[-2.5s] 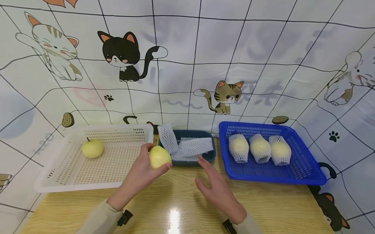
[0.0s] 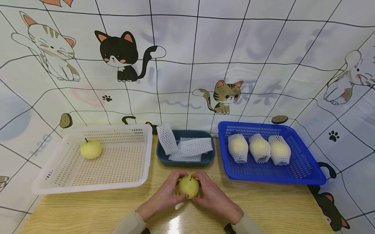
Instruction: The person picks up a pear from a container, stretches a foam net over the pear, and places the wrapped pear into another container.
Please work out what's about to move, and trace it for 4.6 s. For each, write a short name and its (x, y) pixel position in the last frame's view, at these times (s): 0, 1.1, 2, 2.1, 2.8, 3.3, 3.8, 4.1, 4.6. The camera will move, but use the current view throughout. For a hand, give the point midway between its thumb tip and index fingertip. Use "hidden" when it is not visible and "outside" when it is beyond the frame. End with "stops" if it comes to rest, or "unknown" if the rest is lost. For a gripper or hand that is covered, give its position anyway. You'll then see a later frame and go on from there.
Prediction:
white foam net sleeve: (196, 147) (196, 147) (194, 146) (194, 147) (196, 145) (196, 153) (197, 158) (196, 158) (197, 163)
left hand: (190, 186) (180, 172) (180, 174) (180, 174) (179, 173) (176, 162) (178, 160) (180, 161) (181, 162)
right hand: (195, 189) (204, 157) (208, 142) (207, 142) (210, 141) (214, 149) (216, 157) (213, 160) (229, 163)

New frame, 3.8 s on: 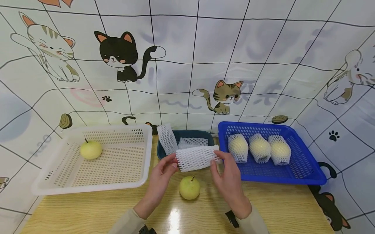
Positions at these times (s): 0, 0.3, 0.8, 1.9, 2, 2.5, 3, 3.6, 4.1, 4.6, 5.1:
white foam net sleeve: (197, 158) (196, 159) (197, 164) (197, 194) (192, 195) (187, 195) (190, 193) (195, 184) (198, 186) (194, 181) (191, 181)
left hand: (178, 160) (180, 161) (181, 163) (190, 172) (190, 172) (190, 173) (187, 173) (185, 170) stops
right hand: (216, 157) (214, 160) (229, 164) (197, 169) (196, 169) (197, 174) (208, 175) (207, 172) (202, 177) (202, 173) (202, 173)

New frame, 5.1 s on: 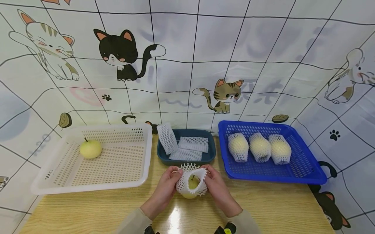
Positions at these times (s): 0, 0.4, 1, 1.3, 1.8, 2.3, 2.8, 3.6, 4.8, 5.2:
white foam net sleeve: (192, 181) (192, 181) (191, 181) (191, 183) (191, 185) (190, 185) (190, 186) (190, 187) (191, 189) (192, 189)
left hand: (184, 171) (184, 170) (183, 170) (183, 171) (182, 173) (181, 176) (182, 177) (181, 183) stops
right hand: (202, 173) (202, 173) (202, 173) (201, 175) (201, 177) (201, 177) (202, 178) (203, 183) (204, 185) (207, 187)

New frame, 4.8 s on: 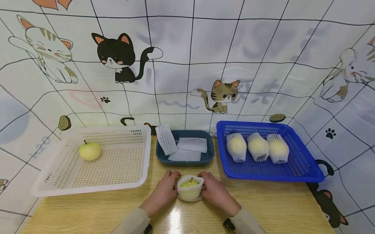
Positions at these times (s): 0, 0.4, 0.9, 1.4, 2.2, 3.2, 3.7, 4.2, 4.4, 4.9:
yellow pear: (190, 189) (191, 189) (192, 188) (191, 188) (188, 179) (183, 173) (184, 172) (189, 177) stops
white foam net sleeve: (190, 189) (191, 189) (192, 189) (191, 188) (188, 180) (183, 174) (184, 173) (189, 177) stops
left hand: (180, 183) (181, 185) (192, 185) (193, 189) (190, 176) (184, 168) (184, 167) (188, 169) (190, 170) (192, 171)
right hand: (203, 185) (205, 187) (198, 188) (195, 192) (196, 180) (196, 186) (199, 180) (201, 167) stops

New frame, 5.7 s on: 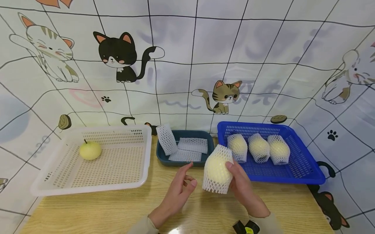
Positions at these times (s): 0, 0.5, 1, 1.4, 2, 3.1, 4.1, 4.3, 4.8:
yellow pear: (219, 170) (254, 152) (257, 159) (253, 163) (252, 164) (251, 165) (254, 165) stops
white foam net sleeve: (219, 170) (254, 153) (257, 160) (253, 163) (252, 164) (250, 166) (254, 165) stops
left hand: (196, 171) (216, 191) (231, 195) (231, 195) (231, 195) (199, 172) (137, 142) (132, 139) (104, 136)
right hand: (227, 159) (263, 142) (262, 150) (256, 158) (256, 159) (248, 156) (177, 183) (164, 188) (148, 192)

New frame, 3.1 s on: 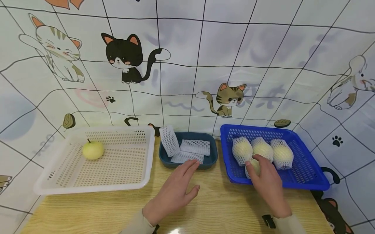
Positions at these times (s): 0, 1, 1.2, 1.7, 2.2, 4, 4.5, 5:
yellow pear: (93, 150) (93, 150) (93, 150) (93, 150) (93, 150) hidden (106, 137) (129, 132)
left hand: (202, 175) (141, 143) (136, 140) (108, 135) (92, 137) unknown
right hand: (252, 159) (180, 185) (166, 189) (150, 193) (148, 193) (150, 192) (158, 187) (190, 168)

